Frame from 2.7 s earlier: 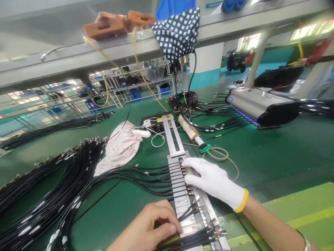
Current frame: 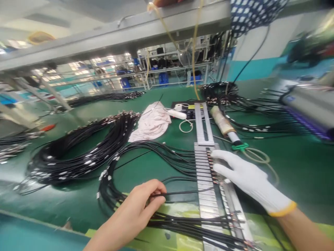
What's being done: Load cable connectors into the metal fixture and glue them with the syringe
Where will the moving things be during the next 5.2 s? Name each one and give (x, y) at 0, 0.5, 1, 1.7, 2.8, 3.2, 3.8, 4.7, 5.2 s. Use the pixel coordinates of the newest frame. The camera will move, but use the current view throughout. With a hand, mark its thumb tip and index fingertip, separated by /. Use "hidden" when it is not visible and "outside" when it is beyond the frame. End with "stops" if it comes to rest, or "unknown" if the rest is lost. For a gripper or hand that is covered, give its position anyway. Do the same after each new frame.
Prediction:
black cable with metal connector: (190, 192) (208, 182) (206, 179) (205, 178) (206, 183) (207, 183) (206, 182) (205, 171) (205, 173)
left hand: (163, 196)/(166, 200) (202, 178)/(204, 187) (199, 179)/(201, 184) (198, 173)/(198, 182) (198, 180)/(199, 188) (199, 180)/(202, 188) (198, 182)/(202, 188) (200, 169)/(203, 175) (200, 171)/(203, 178)
right hand: (214, 163)/(209, 158) (219, 162)/(211, 154) (218, 164)/(211, 155) (221, 167)/(213, 155) (219, 164)/(213, 156) (219, 169)/(211, 156) (215, 179)/(208, 162) (220, 166)/(221, 178) (219, 165)/(220, 175)

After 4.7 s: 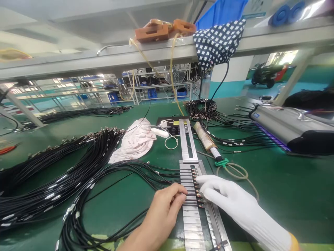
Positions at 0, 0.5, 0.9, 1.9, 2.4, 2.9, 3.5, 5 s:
black cable with metal connector: (190, 196) (191, 198) (193, 207) (190, 201) (190, 207) (189, 210) (188, 202) (188, 202)
black cable with metal connector: hidden hidden hidden hidden hidden hidden (192, 249) (189, 216)
left hand: (184, 194)/(188, 201) (185, 197)/(188, 205) (185, 206)/(188, 217) (185, 215)/(190, 218) (177, 217)/(184, 219) (169, 221)/(185, 208) outside (175, 213)/(179, 222)
right hand: (204, 189)/(207, 203) (204, 188)/(205, 199) (206, 180)/(202, 185) (202, 203)/(195, 183) (202, 208)/(192, 182) (197, 204)/(191, 182) (194, 206)/(190, 183) (203, 190)/(195, 182)

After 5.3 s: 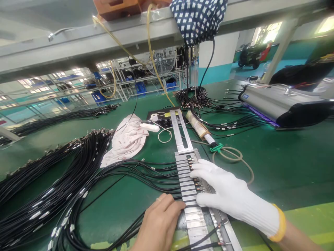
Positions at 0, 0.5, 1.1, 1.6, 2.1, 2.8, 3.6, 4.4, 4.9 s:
black cable with metal connector: hidden hidden hidden (199, 247) (189, 211) (193, 210) stops
left hand: (175, 208)/(185, 209) (177, 211)/(190, 212) (182, 213)/(190, 210) outside (178, 221)/(180, 218) (170, 208)/(178, 215) (172, 208)/(166, 227) (170, 208)/(166, 226) (171, 208)/(171, 226)
right hand: (203, 197)/(192, 179) (203, 198)/(190, 179) (200, 199)/(187, 176) (197, 182)/(188, 171) (200, 182)/(192, 170) (198, 170)/(192, 167) (199, 170)/(192, 167) (198, 173)/(191, 168) (204, 198)/(191, 177)

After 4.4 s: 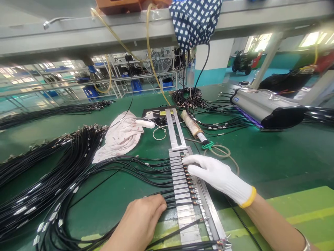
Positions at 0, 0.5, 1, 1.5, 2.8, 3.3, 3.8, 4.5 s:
black cable with metal connector: (186, 227) (186, 227) (186, 227) (186, 227) (183, 210) (184, 211) (186, 211) (183, 204)
left hand: (162, 201)/(157, 218) (163, 201)/(162, 217) (162, 208)/(171, 209) (169, 216)/(178, 206) (166, 210)/(173, 216) (166, 214)/(172, 220) (175, 215)/(181, 213) (177, 214)/(185, 213)
right hand: (190, 167)/(183, 163) (194, 190)/(183, 172) (193, 202)/(181, 178) (193, 200)/(179, 175) (189, 178)/(182, 170) (189, 179)/(181, 170) (195, 207)/(180, 180) (196, 209)/(181, 184)

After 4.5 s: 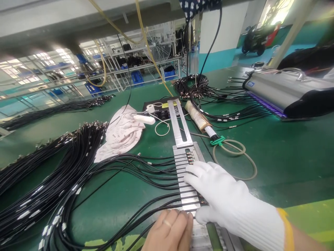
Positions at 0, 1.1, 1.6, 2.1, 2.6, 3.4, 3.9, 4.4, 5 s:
black cable with metal connector: hidden (193, 228) (193, 227) (193, 223) (194, 225) (193, 223) (195, 223) (194, 225) (192, 220)
left hand: (184, 226)/(193, 221) (177, 235)/(184, 246) (171, 227)/(179, 239) (168, 227)/(175, 235) (169, 228)/(182, 227) (167, 228)/(182, 229) (168, 231)/(186, 226) (170, 234)/(191, 230) (181, 228)/(185, 235)
right hand: (206, 215)/(187, 185) (198, 183)/(187, 175) (197, 184)/(188, 177) (198, 185)/(189, 177) (200, 191)/(190, 184) (199, 193)/(189, 183) (201, 195)/(190, 182) (201, 219)/(186, 186) (203, 216)/(184, 187)

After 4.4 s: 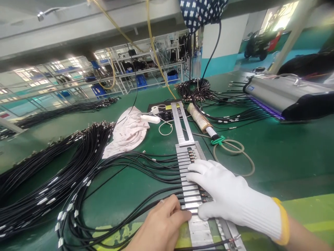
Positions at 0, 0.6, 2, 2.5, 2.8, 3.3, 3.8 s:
black cable with metal connector: (195, 214) (193, 209) (195, 207) stops
left hand: (173, 220)/(192, 218) (183, 215)/(186, 223) (176, 228)/(192, 228) (173, 221)/(186, 230) (170, 222)/(181, 229) (180, 222)/(185, 225) (180, 224)/(187, 226)
right hand: (201, 210)/(188, 180) (203, 207)/(186, 181) (196, 185)/(189, 172) (198, 185)/(189, 173) (199, 186)/(189, 175) (198, 186)/(189, 174) (201, 192)/(189, 176)

